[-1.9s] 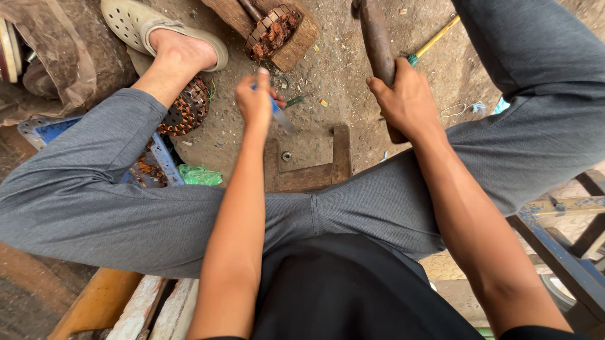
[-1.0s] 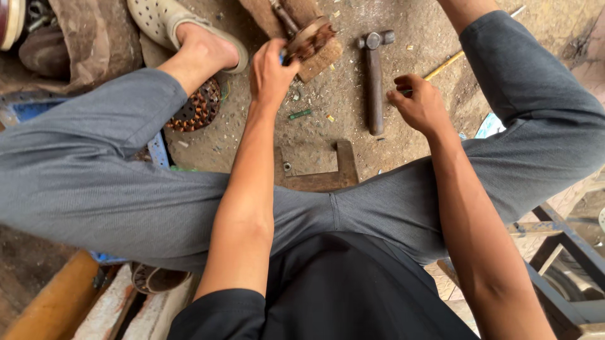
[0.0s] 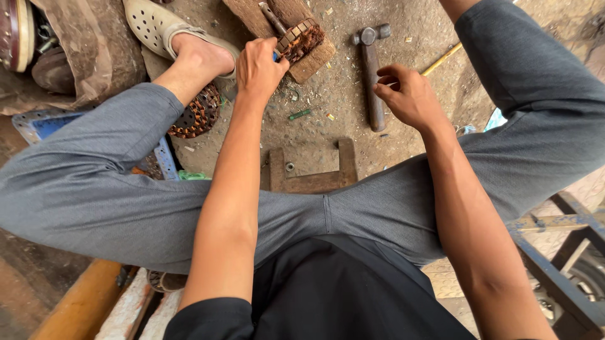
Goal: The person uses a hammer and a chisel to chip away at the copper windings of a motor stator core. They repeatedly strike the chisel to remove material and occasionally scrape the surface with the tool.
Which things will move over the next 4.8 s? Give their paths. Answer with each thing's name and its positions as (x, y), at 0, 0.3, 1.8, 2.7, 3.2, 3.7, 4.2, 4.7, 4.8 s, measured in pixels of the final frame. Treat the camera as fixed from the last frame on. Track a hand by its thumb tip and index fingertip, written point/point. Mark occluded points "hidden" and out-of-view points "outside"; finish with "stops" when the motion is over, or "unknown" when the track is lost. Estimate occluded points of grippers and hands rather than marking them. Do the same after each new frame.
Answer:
flat chisel with blue handle: (276, 56) hidden (266, 67) (259, 52) (254, 43) (315, 65) (347, 47) (337, 63) (328, 64)
left hand: (283, 57)/(274, 39) (292, 63)/(279, 40) (282, 67)/(270, 42) (272, 54)/(275, 39) (275, 46)/(263, 28) (315, 26)/(319, 20) (289, 59)/(290, 26) (287, 52)/(294, 27) (288, 54)/(294, 29)
right hand: (378, 86)/(382, 72) (352, 90)/(353, 77) (352, 89)/(354, 75) (358, 87)/(361, 75) (355, 87)/(357, 72) (319, 78)/(316, 66) (345, 57)/(345, 48) (333, 62)/(333, 54) (328, 67)/(326, 57)

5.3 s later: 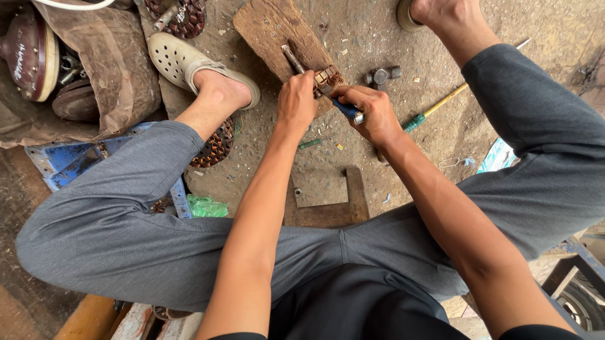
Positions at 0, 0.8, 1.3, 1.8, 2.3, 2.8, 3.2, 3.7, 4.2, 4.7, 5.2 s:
ball-peen hammer with wooden handle: (381, 83) (381, 83) (381, 83) (381, 83) (381, 83) (381, 83) (381, 109) (398, 86) (412, 102) (398, 133) (369, 130)
flat chisel with blue handle: (344, 108) (337, 113) (336, 112) (326, 82) (322, 83) (318, 98) (316, 107) (315, 98) (321, 84) (321, 90) hidden
stator core with shaft and cut copper windings: (325, 79) (325, 80) (327, 80) (316, 87) (307, 74) (300, 68) (318, 84) (323, 82) (324, 75) (324, 78) (302, 67)
left hand: (303, 89)/(311, 71) (309, 97)/(312, 72) (311, 97)/(312, 69) (317, 100)/(312, 65) (320, 82)/(319, 71) (319, 86)/(314, 91) (320, 99)/(325, 75) (305, 102)/(329, 69) (320, 93)/(330, 65) (315, 96)/(337, 63) (315, 93)/(332, 70)
right hand: (345, 106)/(340, 100) (339, 116)/(333, 107) (337, 109)/(330, 103) (327, 80)/(319, 74) (325, 88)/(313, 75) (312, 94)/(305, 83) (367, 111)/(386, 102) (385, 92)/(387, 96) (406, 161)/(421, 151) (390, 175)/(403, 159) (385, 178)/(399, 152)

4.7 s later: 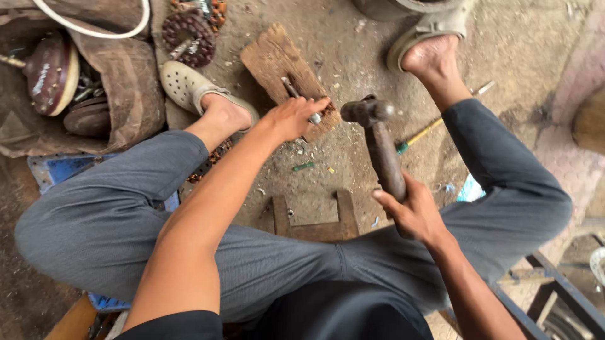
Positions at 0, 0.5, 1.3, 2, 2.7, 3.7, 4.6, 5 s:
ball-peen hammer with wooden handle: (383, 156) (358, 150) (351, 142) (386, 145) (398, 154) (429, 178) (350, 154) (346, 151)
flat chisel with blue handle: (315, 118) hidden hidden (320, 117) (322, 109) (292, 102) hidden hidden
stator core with shaft and cut copper windings: (318, 108) (299, 98) (308, 100) (318, 106) (317, 114) (314, 108) (321, 104) (321, 103)
left hand: (309, 123)/(329, 96) (310, 121)/(325, 102) (317, 115)/(325, 103) (325, 126)/(324, 111) (316, 117)/(319, 112) (306, 108)/(301, 103) (317, 108)/(322, 89) (324, 110)/(323, 89)
right hand: (377, 193)/(388, 181) (372, 193)/(384, 172) (379, 183)/(390, 163) (378, 188)/(386, 184) (391, 197)/(399, 194) (413, 204)/(414, 209) (372, 187)/(384, 176) (371, 185)/(384, 170)

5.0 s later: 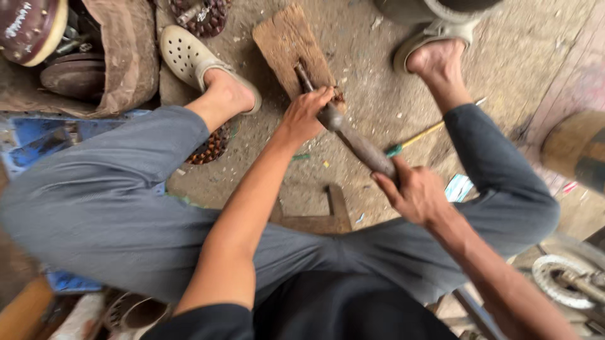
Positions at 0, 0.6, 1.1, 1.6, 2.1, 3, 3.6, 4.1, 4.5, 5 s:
ball-peen hammer with wooden handle: (361, 148) (356, 146) (392, 140) (441, 196) (428, 188) (418, 184) (386, 150) (426, 145) (407, 175) (361, 149)
flat chisel with blue handle: hidden hidden (322, 104) (301, 91) (299, 80) (312, 113) (324, 107) (315, 107) (319, 99) (324, 108)
stator core with shaft and cut copper windings: (329, 96) (326, 96) (328, 97) (319, 105) (319, 105) (324, 99) (320, 98) (326, 99) stops
left hand: (330, 104)/(332, 82) (336, 106)/(333, 90) (334, 103)/(329, 98) (313, 91)/(308, 91) (313, 88)/(309, 84) (313, 112)/(326, 108) (318, 114)/(329, 103) (323, 109)/(326, 107) (327, 106)/(332, 99) (320, 121)/(329, 106)
right hand: (377, 183)/(390, 170) (375, 184)/(390, 169) (396, 174)/(400, 176) (438, 216)/(422, 224) (428, 206)/(412, 214) (413, 208)/(409, 209) (380, 186)/(397, 175) (418, 180)/(421, 177) (403, 205)/(409, 205) (377, 186)/(391, 172)

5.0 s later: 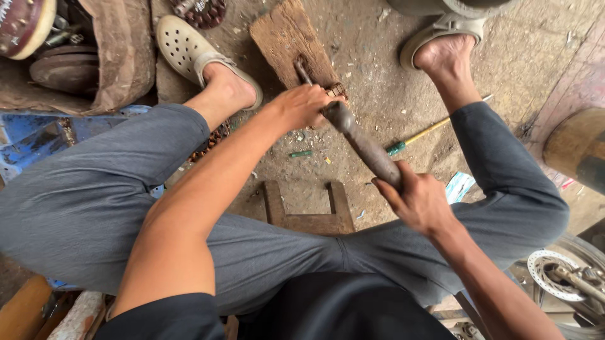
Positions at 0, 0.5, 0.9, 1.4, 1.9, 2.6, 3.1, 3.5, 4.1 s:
ball-peen hammer with wooden handle: (367, 148) (414, 149) (406, 166) (448, 151) (449, 196) (448, 201) (440, 200) (388, 174) (375, 139)
flat chisel with blue handle: (327, 103) (331, 111) (335, 102) (325, 99) (316, 78) (308, 86) (309, 116) (320, 113) (320, 106)
left hand: (323, 116)/(332, 101) (326, 114)/(344, 102) (334, 116)/(342, 103) (324, 106)/(323, 100) (323, 93)/(318, 92) (322, 96)/(323, 91) (317, 109)/(328, 99) (316, 114)/(332, 93) (325, 103)/(340, 87)
right hand: (383, 187)/(397, 172) (392, 185)/(405, 166) (402, 205)/(412, 195) (434, 189)/(432, 197) (437, 222)/(426, 228) (438, 224)/(425, 228) (430, 219)/(421, 222) (381, 200)/(390, 182) (378, 182)/(394, 167)

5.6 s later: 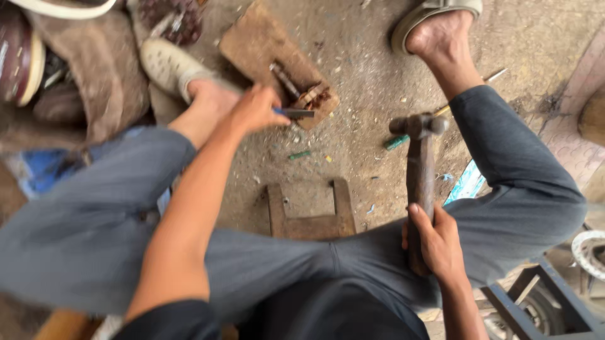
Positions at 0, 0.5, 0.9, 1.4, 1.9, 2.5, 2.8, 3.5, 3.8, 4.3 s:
ball-peen hammer with wooden handle: (421, 184) (421, 178) (424, 178) (421, 176) (418, 177) (347, 153) (395, 151) (394, 146) (414, 160) (367, 91)
flat chisel with blue handle: (286, 112) (292, 81) (297, 102) (305, 100) (312, 98) (315, 98) (316, 98) (302, 99) (283, 89) (252, 86)
left hand: (288, 119)/(277, 109) (286, 90)/(279, 90) (287, 106)/(280, 104) (292, 105)/(290, 102) (314, 91)/(313, 72) (315, 98)/(304, 77) (319, 91)/(306, 74) (307, 85)/(298, 69) (289, 73)/(294, 70) (265, 70)/(273, 80)
right hand: (413, 203)/(409, 214) (414, 196)/(409, 207) (417, 197)/(408, 206) (415, 196)/(406, 206) (412, 196)/(404, 206) (354, 189)/(368, 176) (365, 189)/(377, 177) (388, 178)/(391, 181) (406, 172)/(401, 184) (370, 123)/(382, 111)

